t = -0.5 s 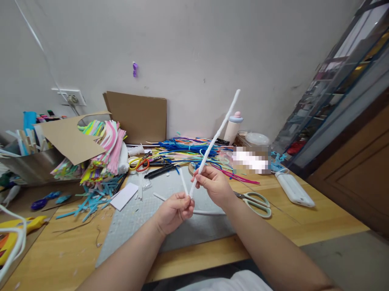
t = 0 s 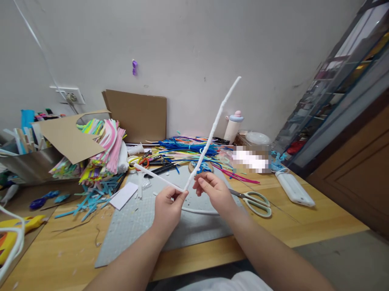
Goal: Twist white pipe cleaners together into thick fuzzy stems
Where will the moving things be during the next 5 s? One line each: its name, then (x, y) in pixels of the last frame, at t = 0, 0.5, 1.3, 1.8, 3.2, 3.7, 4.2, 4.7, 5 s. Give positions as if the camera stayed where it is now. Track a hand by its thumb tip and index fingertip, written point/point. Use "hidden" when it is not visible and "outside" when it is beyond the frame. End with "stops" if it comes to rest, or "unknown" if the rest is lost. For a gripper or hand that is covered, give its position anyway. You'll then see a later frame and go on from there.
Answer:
long twisted white pipe cleaner stem: (207, 145) (217, 146) (218, 152) (221, 158) (245, 195) (244, 197) (242, 186) (243, 190) (249, 186)
left hand: (188, 192)/(186, 198) (188, 194)/(187, 202) (200, 204)/(206, 198) (195, 193)/(196, 201) (198, 209)/(197, 218) (199, 208)/(197, 218) (204, 208)/(203, 219) (206, 210)/(203, 221) (202, 204)/(201, 217)
right hand: (198, 179)/(196, 180) (198, 177)/(194, 177) (207, 175)/(205, 179) (203, 185)/(203, 187) (203, 205)/(207, 210) (201, 205)/(204, 209) (206, 204)/(209, 209) (205, 207)/(208, 212) (210, 203)/(212, 208)

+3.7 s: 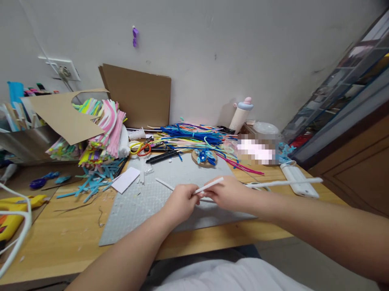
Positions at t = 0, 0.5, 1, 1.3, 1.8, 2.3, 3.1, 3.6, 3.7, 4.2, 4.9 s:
long twisted white pipe cleaner stem: (250, 186) (250, 175) (251, 180) (257, 176) (257, 182) (246, 167) (249, 183) (254, 183) (252, 184) (253, 179) (260, 183)
left hand: (202, 195)/(200, 205) (208, 195)/(205, 206) (210, 197)/(206, 208) (206, 192)/(204, 204) (208, 199)/(205, 210) (205, 196)/(202, 206) (205, 201)/(203, 209) (198, 184)/(200, 193) (198, 185)/(197, 195) (206, 204)/(204, 214) (207, 198)/(206, 201)
right hand: (204, 192)/(207, 197) (210, 191)/(212, 196) (209, 194)/(211, 200) (214, 191)/(215, 196) (215, 195)/(216, 200) (215, 190)/(214, 195) (212, 198)/(212, 204) (213, 191)/(215, 199) (212, 191)/(213, 198) (214, 198)/(213, 203) (217, 193)/(218, 199)

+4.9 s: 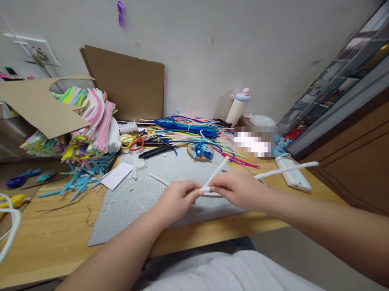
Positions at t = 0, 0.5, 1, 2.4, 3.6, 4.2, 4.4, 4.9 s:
long twisted white pipe cleaner stem: (257, 177) (247, 183) (237, 187) (254, 187) (253, 182) (257, 185) (254, 185) (250, 193)
left hand: (202, 194)/(201, 196) (200, 185)/(197, 179) (196, 182)/(190, 182) (202, 190)/(198, 198) (201, 194)/(200, 201) (205, 197)/(202, 178) (200, 187)/(198, 189) (202, 189)/(200, 191)
right hand: (212, 189)/(214, 194) (207, 185)/(207, 189) (208, 180)/(206, 185) (206, 190)/(207, 196) (210, 191)/(213, 197) (212, 188)/(212, 193) (212, 186)/(209, 188) (206, 189)/(206, 195)

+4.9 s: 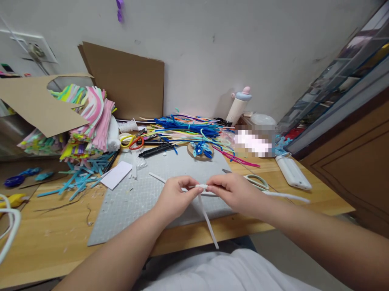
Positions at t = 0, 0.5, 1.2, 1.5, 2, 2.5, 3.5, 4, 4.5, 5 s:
long twisted white pipe cleaner stem: (252, 192) (239, 199) (291, 210) (279, 216) (297, 266) (271, 236) (267, 238) (283, 268) (288, 235) (285, 263)
left hand: (204, 188)/(202, 191) (204, 181)/(196, 187) (204, 173)/(207, 176) (222, 184)/(216, 190) (233, 202)/(227, 195) (218, 187)/(209, 191) (216, 191)/(208, 190) (214, 197)/(210, 201) (220, 198)/(212, 198) (224, 205)/(217, 208)
right hand: (207, 189)/(208, 194) (203, 182)/(206, 189) (224, 191)/(212, 183) (227, 183)/(227, 191) (233, 205)/(229, 207) (222, 196)/(220, 205) (223, 200)/(214, 203) (222, 211)/(216, 216) (226, 207)/(217, 206) (228, 216)/(220, 218)

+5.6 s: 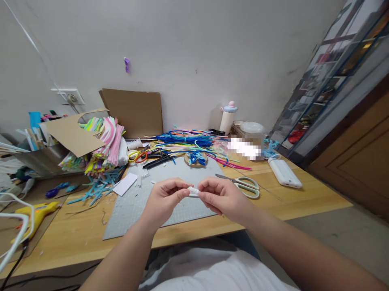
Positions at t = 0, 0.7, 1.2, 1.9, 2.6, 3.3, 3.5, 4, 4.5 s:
long twisted white pipe cleaner stem: (234, 212) (242, 209) (237, 227) (231, 217) (232, 213) (230, 232) (236, 212) (241, 228) (225, 210)
left hand: (192, 190)/(192, 189) (189, 182)/(185, 187) (191, 189)/(191, 190) (192, 189)/(192, 190) (191, 187)/(189, 191) (191, 189)/(190, 194) (189, 182)/(186, 190) (193, 192)/(195, 188) (182, 177)/(179, 185)
right hand: (199, 194)/(199, 196) (195, 189)/(190, 191) (195, 196)/(194, 197) (196, 194)/(194, 196) (199, 195)/(195, 196) (195, 198)/(192, 199) (193, 194)/(192, 190) (199, 197)/(199, 199) (201, 203)/(193, 193)

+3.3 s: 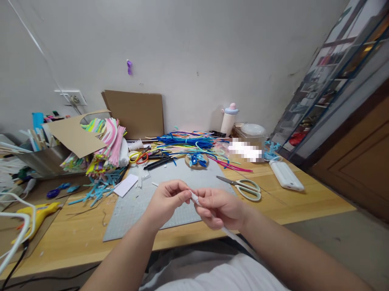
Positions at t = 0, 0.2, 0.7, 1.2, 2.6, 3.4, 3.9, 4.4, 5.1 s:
long twisted white pipe cleaner stem: (232, 235) (237, 215) (243, 231) (226, 212) (214, 195) (243, 205) (254, 217) (241, 240) (234, 234)
left hand: (193, 191)/(191, 196) (191, 184)/(187, 192) (195, 194)/(197, 190) (183, 179)/(180, 187) (166, 176)/(166, 181) (180, 185)/(180, 189) (194, 194)/(193, 196) (195, 195)/(195, 200) (196, 199)/(198, 204)
right hand: (197, 200)/(193, 201) (195, 196)/(194, 192) (200, 199)/(201, 201) (202, 205)/(194, 195) (205, 193)/(203, 198) (196, 199)/(188, 190) (208, 203)/(202, 200) (201, 208)/(201, 210) (201, 211)/(202, 211)

